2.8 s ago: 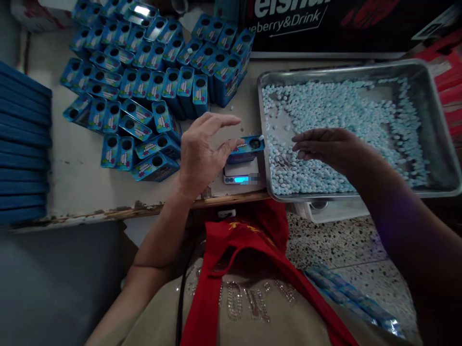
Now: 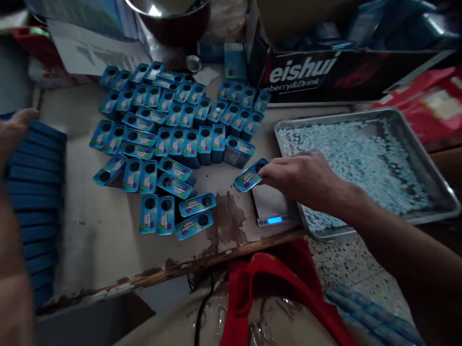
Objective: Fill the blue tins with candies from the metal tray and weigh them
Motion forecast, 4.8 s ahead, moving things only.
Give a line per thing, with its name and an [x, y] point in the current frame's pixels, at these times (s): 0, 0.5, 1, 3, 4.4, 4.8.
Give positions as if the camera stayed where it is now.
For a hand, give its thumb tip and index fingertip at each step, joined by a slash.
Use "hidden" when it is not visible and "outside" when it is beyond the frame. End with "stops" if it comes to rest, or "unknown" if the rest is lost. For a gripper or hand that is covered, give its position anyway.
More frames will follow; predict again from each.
blue candy tin: [252, 177] [280, 190] [280, 190] [318, 157] [286, 191] [286, 191]
right hand: [266, 175]/[265, 183] [322, 177]/[321, 173] [301, 156]/[300, 147] [319, 157]/[321, 158] [311, 183]/[310, 183] [307, 186]/[300, 192]

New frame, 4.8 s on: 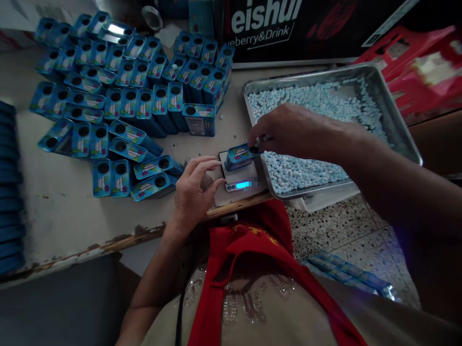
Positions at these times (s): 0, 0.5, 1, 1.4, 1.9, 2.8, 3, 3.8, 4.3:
blue candy tin: [243, 156] [243, 156] [243, 156] [243, 156] [243, 156] [243, 156] [243, 156] [244, 155] [272, 142]
left hand: [224, 178]/[221, 165] [219, 177]/[218, 167] [229, 163]/[227, 151] [235, 163]/[234, 147] [235, 159]/[230, 147] [240, 154]/[236, 151] [236, 155]/[235, 154] [246, 164]/[233, 143] [264, 142]/[272, 132]
right hand: [263, 147]/[253, 152] [280, 144]/[273, 143] [283, 156]/[278, 153] [284, 143]/[279, 143] [253, 153]/[250, 149] [298, 153]/[298, 151] [297, 154]/[297, 153] [286, 146]/[283, 144] [290, 126]/[283, 141]

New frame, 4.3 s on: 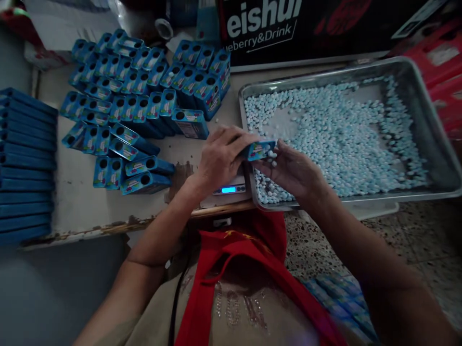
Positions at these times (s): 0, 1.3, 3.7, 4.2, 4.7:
blue candy tin: [257, 151] [225, 164] [15, 92] stops
blue candy tin: [190, 123] [190, 123] [190, 123] [223, 146] [238, 166]
left hand: [248, 151]/[257, 141] [213, 175]/[207, 159] [20, 80]/[0, 70] unknown
right hand: [270, 136]/[267, 151] [218, 159]/[211, 163] [189, 124]/[181, 119] [208, 134]/[211, 130] unknown

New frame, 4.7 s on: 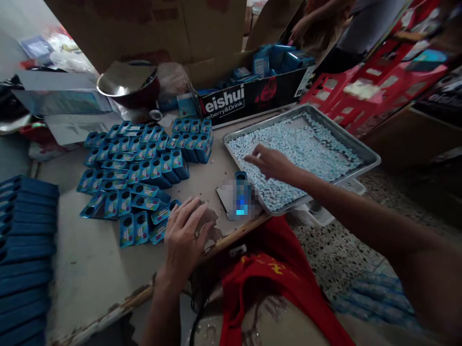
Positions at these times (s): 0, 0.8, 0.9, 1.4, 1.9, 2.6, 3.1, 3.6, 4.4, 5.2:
blue candy tin: [242, 189] [242, 189] [242, 189] [244, 171] [267, 163] [272, 162] [238, 175] [236, 188] stops
left hand: [207, 220]/[207, 206] [217, 207]/[214, 194] [227, 205]/[216, 189] [254, 174]/[245, 164] [275, 164]/[269, 154] [280, 162]/[270, 155] [247, 177]/[234, 169] [243, 195]/[230, 182] [229, 173]/[219, 170] [220, 190]/[207, 186]

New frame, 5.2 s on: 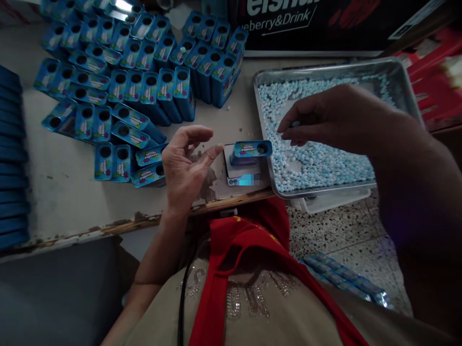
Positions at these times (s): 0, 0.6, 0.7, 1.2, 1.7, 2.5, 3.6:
blue candy tin: [251, 152] [274, 130] [270, 131] [266, 129] [257, 126] [251, 127] outside
left hand: [228, 146]/[211, 135] [264, 143]/[280, 136] [259, 139]/[276, 130] [255, 138]/[270, 127] [253, 140]/[271, 131] [249, 139]/[265, 130] outside
right hand: [280, 138]/[278, 136] [295, 122]/[282, 133] [292, 121]/[281, 131] [286, 135]/[287, 129] [274, 135]/[276, 133] [258, 133]/[263, 130] unknown

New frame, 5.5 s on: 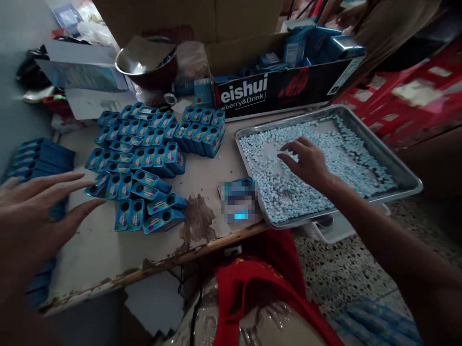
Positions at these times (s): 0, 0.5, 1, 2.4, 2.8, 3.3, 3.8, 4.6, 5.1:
blue candy tin: [239, 190] [239, 190] [239, 190] [268, 161] [274, 162] [236, 181] [238, 190] stops
left hand: [103, 194]/[99, 175] [138, 235]/[140, 227] [170, 235]/[173, 229] [272, 169]/[279, 170] [265, 164]/[278, 162] [238, 188]/[222, 178] [223, 207]/[209, 191] [214, 216]/[208, 204] [240, 197]/[232, 184]
right hand: [275, 158]/[274, 155] [249, 162]/[244, 162] [284, 148]/[277, 165] [280, 158]/[275, 164] [278, 155]/[277, 161] [274, 166]/[272, 164] [268, 172]/[273, 172] [245, 175]/[250, 172] [275, 176]/[269, 170]

